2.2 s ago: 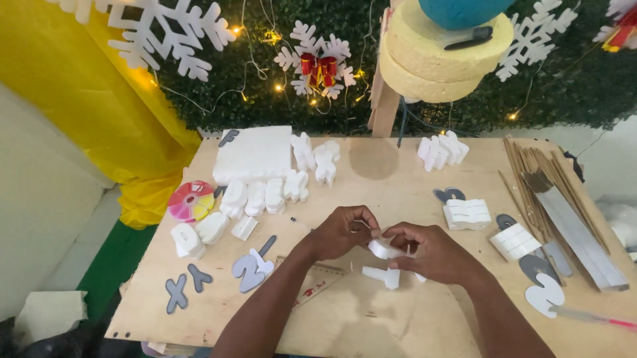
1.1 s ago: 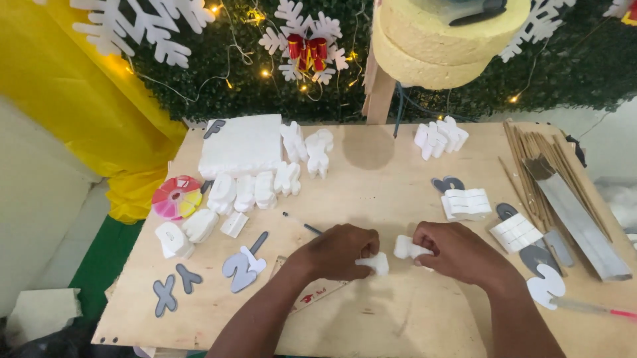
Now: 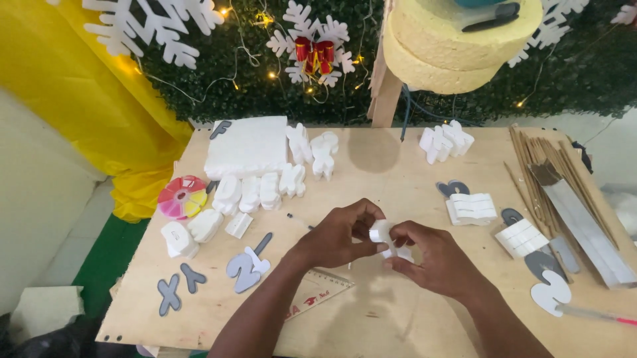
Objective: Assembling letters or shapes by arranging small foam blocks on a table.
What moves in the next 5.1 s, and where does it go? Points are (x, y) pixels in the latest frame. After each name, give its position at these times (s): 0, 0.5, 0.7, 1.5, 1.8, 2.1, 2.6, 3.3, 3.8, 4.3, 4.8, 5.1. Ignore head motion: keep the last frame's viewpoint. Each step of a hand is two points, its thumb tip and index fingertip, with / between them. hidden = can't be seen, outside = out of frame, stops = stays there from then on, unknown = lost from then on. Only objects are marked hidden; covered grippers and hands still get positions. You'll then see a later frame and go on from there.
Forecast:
white foam number piece: (396, 254) (390, 249) (389, 250) (394, 251) (395, 252) (390, 249) (389, 250) (347, 220) (320, 196) (319, 195) (308, 204) (308, 204)
white foam number piece: (380, 232) (391, 237) (392, 241) (397, 245) (398, 245) (393, 244) (392, 244) (347, 213) (320, 189) (319, 188) (310, 198) (310, 198)
left hand: (385, 248)/(381, 227) (379, 267)/(383, 219) (379, 267)/(390, 219) (390, 260)/(398, 233) (389, 261)/(397, 230) (383, 259)/(392, 226) (384, 257)/(393, 232) (339, 231)/(339, 205) (318, 215)/(304, 198) (324, 216)/(302, 191) (381, 228)/(372, 229) (396, 267)/(378, 261)
right hand: (388, 263)/(393, 242) (401, 252)/(405, 242) (402, 260)/(403, 244) (402, 259)/(400, 249) (402, 260)/(402, 249) (404, 258)/(410, 258) (402, 256)/(407, 257) (399, 265)/(397, 235) (399, 264)/(397, 238) (400, 264)/(398, 239) (402, 263)/(400, 237) (412, 248)/(408, 227)

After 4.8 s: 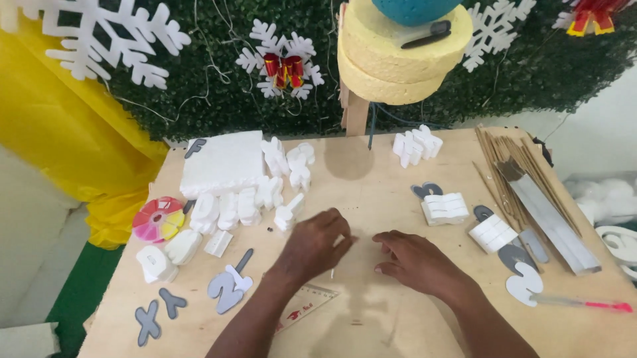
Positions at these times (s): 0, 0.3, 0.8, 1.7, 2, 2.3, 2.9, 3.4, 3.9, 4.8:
white foam block with drawn lines: (445, 209) (445, 209) (440, 207) (375, 234) (366, 231) (366, 230) (365, 231) (364, 234) (362, 235) (358, 225)
small white stick: (332, 272) hidden hidden (348, 243) (346, 244) hidden hidden hidden hidden hidden
left hand: (355, 235)/(346, 236) (373, 272)/(356, 267) (366, 263)/(355, 258) (348, 246)/(346, 243) (336, 249)/(342, 239) (336, 232)/(342, 227) (344, 231)/(350, 212) (339, 231)/(346, 211) (347, 227)/(347, 216) (343, 219)/(341, 214)
right hand: (379, 267)/(376, 241) (388, 251)/(383, 231) (427, 220)/(456, 195) (386, 252)/(379, 212) (381, 256)/(382, 210) (379, 254)/(385, 212) (377, 255)/(381, 217) (377, 256)/(380, 217) (374, 257)/(372, 216) (371, 244)/(368, 213)

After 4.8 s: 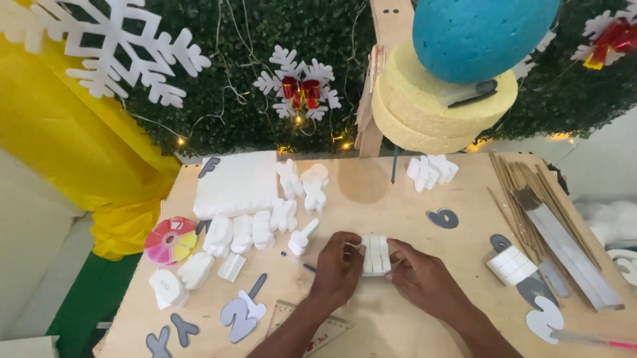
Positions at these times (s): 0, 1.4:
right hand: (389, 275)/(386, 242) (389, 276)/(385, 229)

